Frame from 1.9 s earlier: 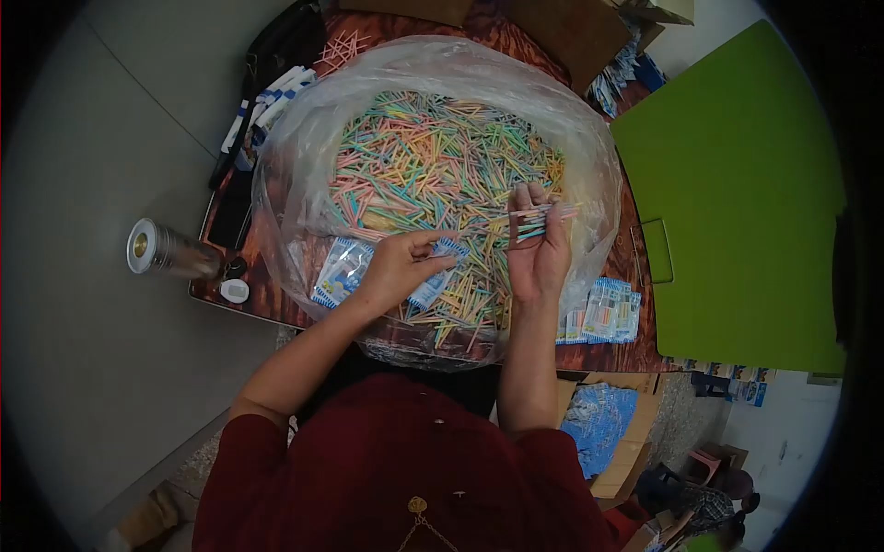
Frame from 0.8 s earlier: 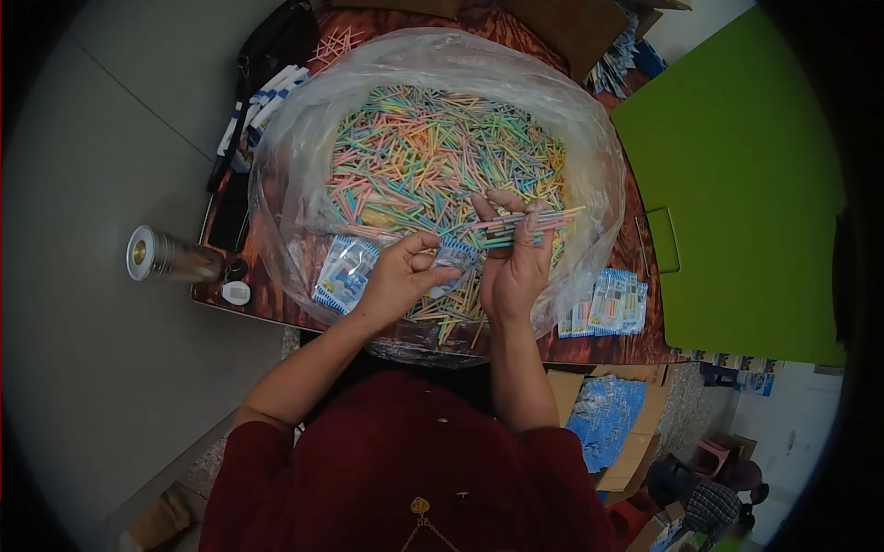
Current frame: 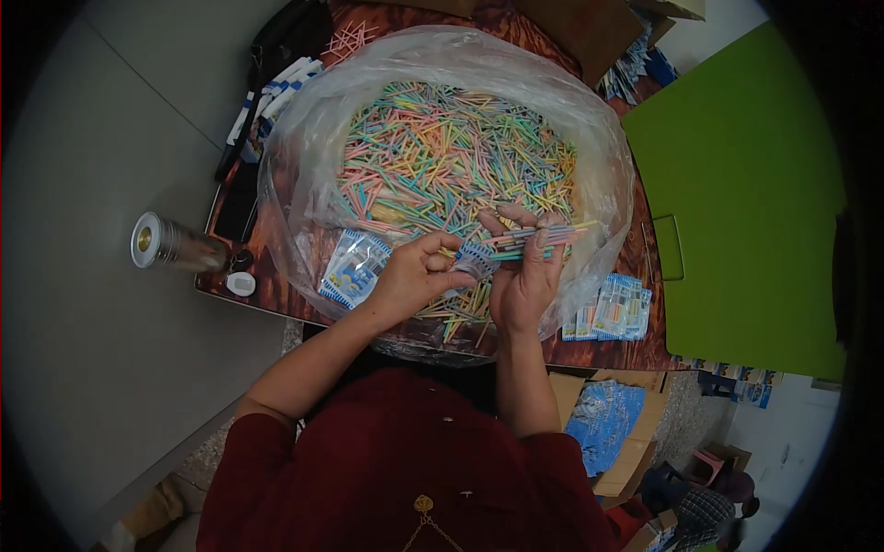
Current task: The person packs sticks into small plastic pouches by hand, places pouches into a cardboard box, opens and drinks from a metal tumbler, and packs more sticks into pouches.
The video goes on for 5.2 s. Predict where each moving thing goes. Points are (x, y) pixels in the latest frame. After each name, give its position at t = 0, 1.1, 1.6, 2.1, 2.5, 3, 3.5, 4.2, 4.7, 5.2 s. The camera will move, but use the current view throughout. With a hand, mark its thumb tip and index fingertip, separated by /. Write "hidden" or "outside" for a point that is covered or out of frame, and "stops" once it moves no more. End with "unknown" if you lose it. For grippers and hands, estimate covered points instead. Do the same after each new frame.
small blue and clear plastic pouch: (463, 270) (465, 253) (488, 255) (506, 273) (643, 312) (634, 309) stops
left hand: (464, 283)/(456, 251) (472, 252)/(477, 234) (484, 224)/(490, 213) (505, 265)/(503, 254) (454, 197)/(460, 186) (444, 224)/(437, 216) (431, 225)/(428, 215) (369, 287)/(352, 260) (361, 268)/(344, 239) (356, 255)/(345, 249)
right hand: (543, 235)/(537, 222) (503, 226)/(493, 203) (505, 250)/(501, 241) (510, 275)/(512, 256) (646, 305)/(658, 296) (521, 233)/(513, 219) (507, 168)/(501, 159) (416, 176)/(411, 141) (449, 128)/(452, 125) (394, 91)/(394, 79)

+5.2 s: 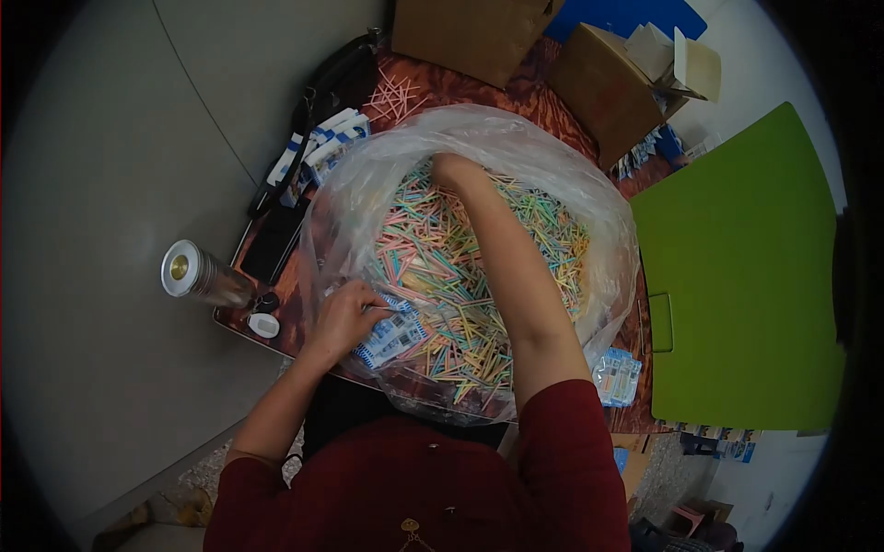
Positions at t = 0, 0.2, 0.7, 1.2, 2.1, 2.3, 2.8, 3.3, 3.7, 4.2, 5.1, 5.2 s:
small blue and clear plastic pouch: (391, 326) (393, 317) (445, 295) (469, 320) (472, 335) (468, 339) (470, 340) (471, 345) (474, 341) (475, 338) (487, 341) (486, 334)
bunch of pastel sticks: hidden hidden (513, 246) (535, 277) (529, 291) (524, 289) (531, 296) (531, 298) (523, 307) (519, 312) hidden hidden
left hand: (385, 318)/(376, 310) (385, 307)/(379, 299) (437, 281)/(448, 273) (473, 316)/(479, 307) (480, 340)/(469, 316) (481, 343)/(471, 317) (479, 344)/(473, 318) (477, 349)/(472, 327) (479, 347)/(473, 324) (481, 346)/(477, 324) (492, 320)/(494, 313) (491, 312)/(496, 308)
right hand: (433, 161)/(434, 148) (443, 177)/(444, 163) (512, 224)/(496, 231) (527, 273)/(524, 269) (525, 288)/(517, 282) (518, 285)/(505, 281) (544, 288)/(525, 285) (548, 288)/(522, 290) (532, 297)/(514, 296) (528, 301)/(505, 300) (518, 323)/(517, 302) (516, 326)/(516, 306)

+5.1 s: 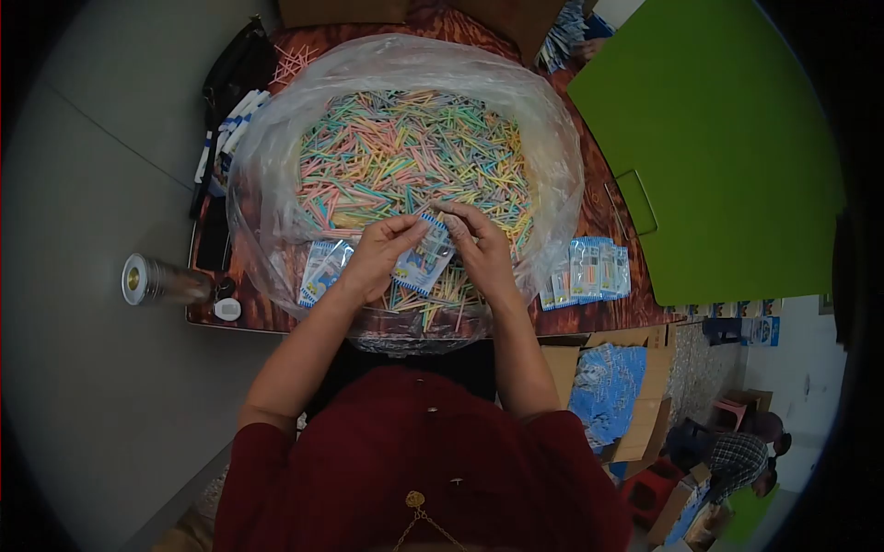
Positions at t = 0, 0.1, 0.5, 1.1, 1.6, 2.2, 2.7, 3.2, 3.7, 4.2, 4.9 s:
small blue and clear plastic pouch: (425, 254) (421, 246) (434, 249) (612, 271) stops
small blue and clear plastic pouch: hidden hidden hidden hidden (338, 277) (330, 270) (347, 230) (376, 256) (337, 255) (408, 250) (410, 250)
bunch of pastel sticks: hidden hidden hidden hidden hidden hidden (417, 134) (477, 176) (490, 203) (471, 205) (439, 208)
left hand: (422, 230)/(426, 224) (417, 222)/(423, 217) (434, 233)/(438, 225) (403, 227)/(404, 215) (344, 261)/(326, 245) (339, 251)/(334, 246) (328, 208)/(341, 199) (386, 242)/(381, 224) (329, 231)/(326, 218) (410, 236)/(418, 224) (423, 254)/(411, 228)
right hand: (447, 224)/(442, 204) (447, 229)/(442, 208) (460, 241)/(465, 228) (614, 253)/(613, 252) (447, 146)/(444, 136) (363, 58)/(362, 51) (410, 127)/(400, 128) (463, 176)/(459, 181) (482, 196)/(480, 193) (475, 191)/(457, 196) (437, 199)/(422, 196)

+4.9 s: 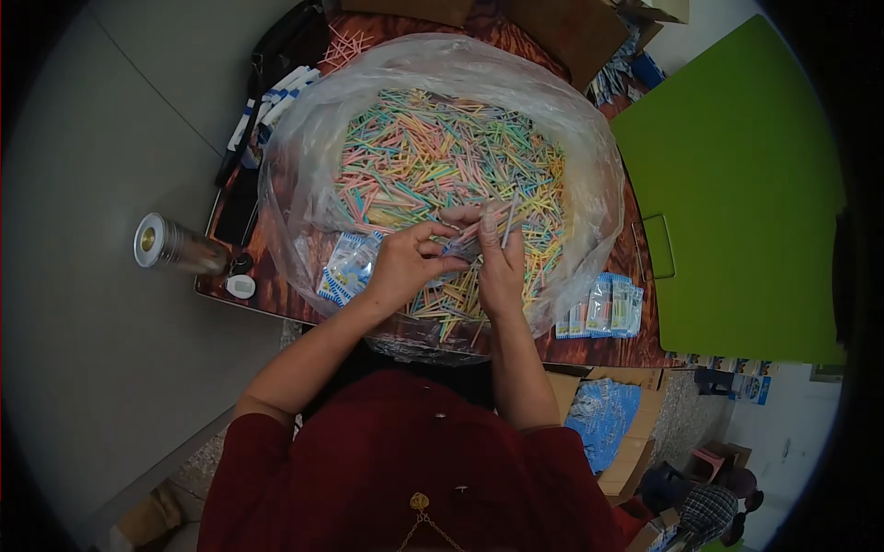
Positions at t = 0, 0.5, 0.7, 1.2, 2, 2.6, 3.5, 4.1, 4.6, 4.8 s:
small blue and clear plastic pouch: (450, 262) (450, 261) (448, 259) (455, 254) (455, 274) (630, 311) stops
small blue and clear plastic pouch: hidden hidden hidden hidden (381, 270) (378, 276) (370, 261) (365, 221) (417, 251) (419, 245)
left hand: (459, 267)/(450, 239) (462, 268)/(450, 236) (461, 270)/(449, 237) (463, 256)/(463, 229) (488, 237)/(486, 229) (367, 265)/(364, 245) (361, 259)/(361, 250) (360, 221)/(372, 219) (413, 242)/(427, 239) (414, 237)/(430, 233)
right hand: (488, 217)/(471, 210) (500, 218)/(483, 212) (503, 219)/(486, 210) (506, 209)/(472, 196) (479, 266)/(481, 245) (653, 300)/(658, 291) (485, 106)/(479, 83) (488, 148)/(485, 141) (462, 158)/(483, 152) (480, 150)/(482, 151)

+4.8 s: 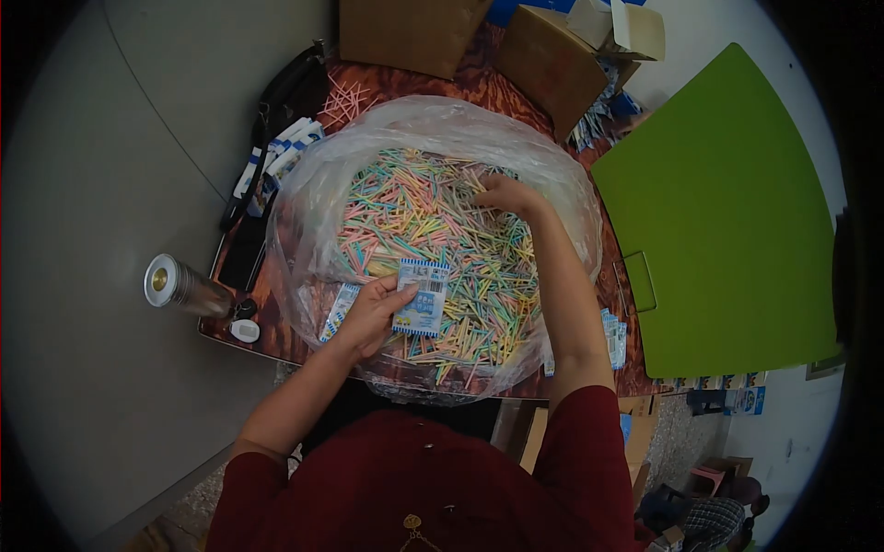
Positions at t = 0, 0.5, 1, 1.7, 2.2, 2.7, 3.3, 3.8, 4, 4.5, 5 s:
small blue and clear plastic pouch: (420, 297) (429, 297) (432, 301) (438, 302) (436, 298) (441, 308) (446, 301) (468, 302) (483, 310) (608, 341) (610, 337)
small blue and clear plastic pouch: hidden hidden hidden (348, 315) (348, 315) (348, 315) (348, 315) (348, 315) (348, 315) (361, 319) (374, 323)
bunch of pastel sticks: (482, 199) (488, 228) (504, 234) (503, 257) (488, 262) (484, 266) hidden hidden hidden hidden hidden
left hand: (414, 290)/(427, 285) (424, 290)/(436, 284) (429, 293)/(440, 286) (446, 296)/(440, 278) (451, 299)/(438, 278) (453, 308)/(446, 284) (456, 302)/(456, 276) (481, 300)/(485, 274) (485, 303)/(488, 289) (423, 311)/(424, 295) (384, 309)/(374, 288)
right hand: (470, 204)/(472, 205) (482, 228)/(485, 206) (498, 231)/(496, 229) (519, 237)/(496, 236) (490, 252)/(485, 248) (489, 253)/(473, 255) (465, 274)/(451, 255) (474, 316)/(482, 284) (487, 324)/(494, 297) (601, 343)/(612, 333) (516, 237)/(522, 234)

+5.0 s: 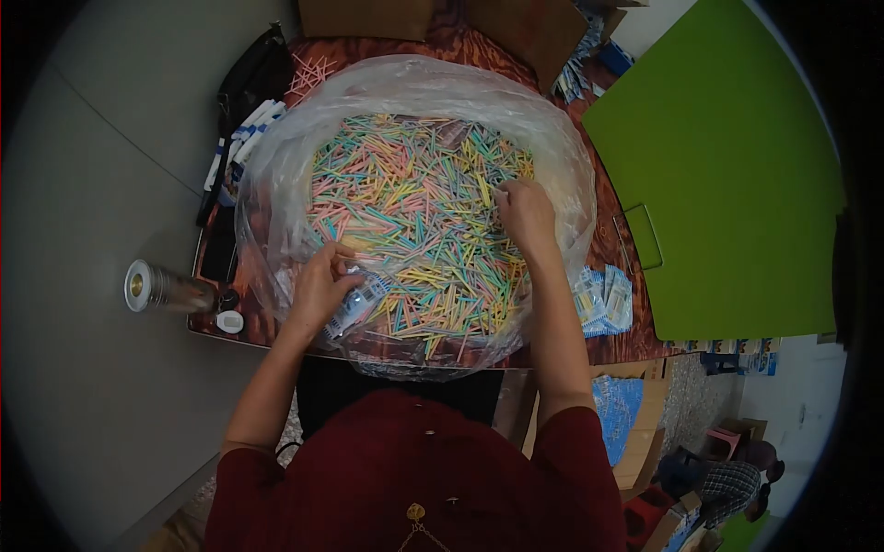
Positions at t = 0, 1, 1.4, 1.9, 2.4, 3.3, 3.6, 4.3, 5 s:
small blue and clear plastic pouch: (355, 299) (392, 268) (414, 274) (417, 278) (411, 274) (413, 274) (417, 273) (394, 264) (388, 282)
bunch of pastel sticks: hidden (448, 169) (457, 209) (490, 197) (469, 215) (455, 221) (462, 221) hidden hidden
left hand: (361, 285)/(349, 263) (380, 251)/(389, 242) (412, 262)/(418, 246) (422, 269)/(411, 255) (418, 266)/(403, 248) (422, 271)/(411, 254) (421, 274)/(408, 255) (379, 249)/(387, 236) (389, 273)/(395, 255)
right hand: (498, 194)/(505, 191) (445, 170)/(441, 178) (461, 193)/(451, 200) (478, 198)/(463, 198) (460, 218)/(453, 213) (452, 222)/(442, 212) (448, 226)/(441, 216) (456, 202)/(466, 198) (441, 198)/(450, 194)

